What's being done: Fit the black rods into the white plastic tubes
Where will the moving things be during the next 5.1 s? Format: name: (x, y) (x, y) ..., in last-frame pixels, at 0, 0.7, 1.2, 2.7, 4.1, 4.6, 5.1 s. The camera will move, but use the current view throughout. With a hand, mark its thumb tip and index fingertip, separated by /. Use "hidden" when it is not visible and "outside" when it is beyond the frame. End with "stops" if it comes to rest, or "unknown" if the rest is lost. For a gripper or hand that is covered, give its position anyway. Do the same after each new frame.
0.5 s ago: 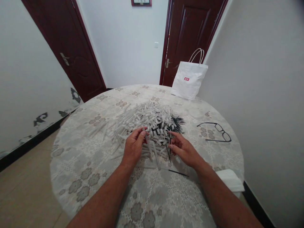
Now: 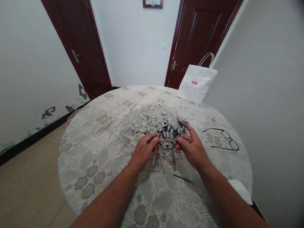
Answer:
white plastic tube: (155, 151) (163, 149) (162, 150) (160, 143) (142, 135) (144, 134) (145, 135)
left hand: (159, 138)/(161, 135) (168, 149)/(169, 148) (166, 151)/(168, 149) (163, 148)/(163, 142) (147, 132)/(148, 134) stops
right hand: (178, 138)/(183, 123) (185, 133)/(191, 124) (180, 136)/(186, 127) (166, 144)/(162, 143) (168, 137)/(165, 134) (172, 136)/(170, 132) (168, 137)/(167, 136)

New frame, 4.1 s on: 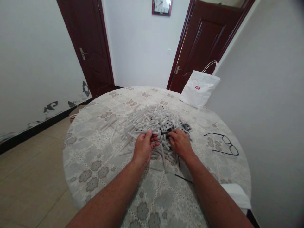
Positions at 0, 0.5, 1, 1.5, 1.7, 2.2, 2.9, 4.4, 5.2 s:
white plastic tube: (147, 133) (149, 133) (151, 133) (154, 135) (156, 134) (158, 136) (159, 135) stops
left hand: (152, 131)/(153, 133) (153, 131)/(154, 134) (153, 131)/(154, 133) (156, 132)/(157, 135) (158, 133)/(158, 135) (160, 133)/(160, 135) (162, 134)/(162, 135) (164, 136)/(164, 137) (163, 135)/(164, 137)
right hand: (171, 138)/(168, 135) (175, 137)/(173, 133) (171, 138)/(169, 137) (171, 138)/(169, 138) (170, 142)/(167, 138) (170, 142)/(170, 140) (173, 142)/(171, 139) (173, 143)/(172, 145) (173, 144)/(171, 146)

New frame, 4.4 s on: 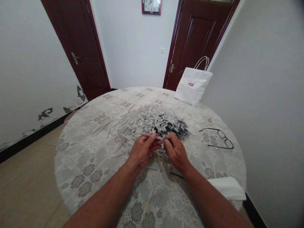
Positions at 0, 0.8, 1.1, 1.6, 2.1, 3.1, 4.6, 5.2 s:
white plastic tube: (153, 136) (154, 136) (155, 137) (177, 133) (163, 136) hidden (165, 137) (164, 138)
left hand: (156, 135)/(156, 136) (155, 135)/(156, 137) (157, 135)/(158, 137) (150, 132)/(153, 131) (152, 134)/(154, 132) (154, 137)/(158, 137) (160, 142)/(163, 139) (159, 142)/(162, 139)
right hand: (166, 141)/(165, 144) (165, 142)/(164, 144) (166, 143)/(165, 148) (183, 135)/(180, 133) (167, 139)/(163, 134) (168, 147)/(167, 147) (175, 133)/(173, 131) (175, 134)/(173, 132)

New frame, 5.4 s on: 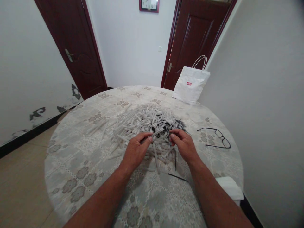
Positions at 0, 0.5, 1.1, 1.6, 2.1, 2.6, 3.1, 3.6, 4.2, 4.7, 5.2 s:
white plastic tube: (161, 134) (158, 141) (162, 137) (163, 141) (162, 141) (158, 145) (196, 122) (192, 124) (192, 122) stops
left hand: (151, 138)/(154, 135) (149, 136)/(150, 134) (155, 141)/(158, 139) (156, 144)/(159, 142) (156, 143)/(157, 145) (160, 148)/(159, 146) (153, 140)/(152, 141) (155, 143)/(154, 143) (155, 146)/(155, 145) (158, 149)/(159, 148) (158, 151)/(161, 149)
right hand: (171, 135)/(170, 133) (162, 151)/(160, 146) (172, 135)/(170, 134) (170, 140)/(167, 139) (167, 140)/(164, 140) (161, 150)/(162, 150) (202, 123)/(201, 124) (199, 125)/(197, 125) (199, 123)/(197, 124) (197, 135)/(195, 136) (199, 131)/(199, 132)

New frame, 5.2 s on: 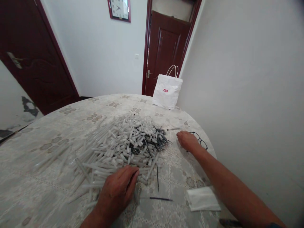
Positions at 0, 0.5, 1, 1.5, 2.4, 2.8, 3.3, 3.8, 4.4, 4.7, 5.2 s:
black-framed eyeglasses: (199, 140) (199, 133) stops
folded white tissue: (203, 199) (203, 199) (203, 199) (198, 196) (211, 195) stops
white plastic tube: hidden hidden hidden hidden hidden hidden hidden hidden (131, 168) (126, 167) (117, 162)
left hand: (137, 176)/(140, 173) (140, 177)/(142, 174) (140, 178)/(142, 175) (141, 179)/(144, 177) (134, 172)/(136, 169) (131, 169)/(132, 166) (131, 173)/(137, 167) (127, 176)/(137, 167) (132, 166)/(134, 160) (125, 159)/(126, 164) (118, 158)/(119, 157)
right hand: (180, 138)/(180, 139) (193, 148)/(192, 150) (198, 142)/(196, 141) (208, 200)/(193, 187) (168, 149)/(165, 149) (163, 150)/(161, 147) (161, 151)/(160, 148) (166, 148)/(163, 144) (148, 166)/(145, 164) (136, 176)/(136, 172) (135, 179)/(134, 175)

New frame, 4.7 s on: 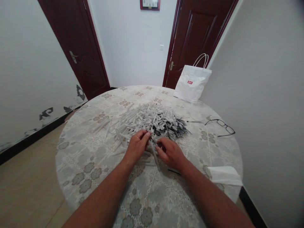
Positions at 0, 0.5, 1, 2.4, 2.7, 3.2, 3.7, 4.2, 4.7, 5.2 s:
white plastic tube: (151, 139) (145, 134) (144, 133) (139, 128) (139, 128) (139, 128) (152, 135) (144, 131) (148, 131) (151, 132)
left hand: (151, 133)/(151, 138) (146, 131)/(145, 132) (146, 131)/(146, 132) (140, 128)/(140, 127) (139, 128)/(138, 128) (139, 128)/(137, 128) (151, 134)/(149, 133) (143, 130)/(143, 131) (145, 130)/(145, 132) (146, 131)/(146, 131)
right hand: (158, 148)/(157, 146) (156, 152)/(155, 148) (161, 143)/(159, 138) (180, 130)/(181, 131) (181, 130)/(182, 130) (181, 130)/(182, 131) (164, 141)/(164, 141) (169, 147)/(170, 146) (168, 139)/(168, 137) (167, 137)/(167, 134)

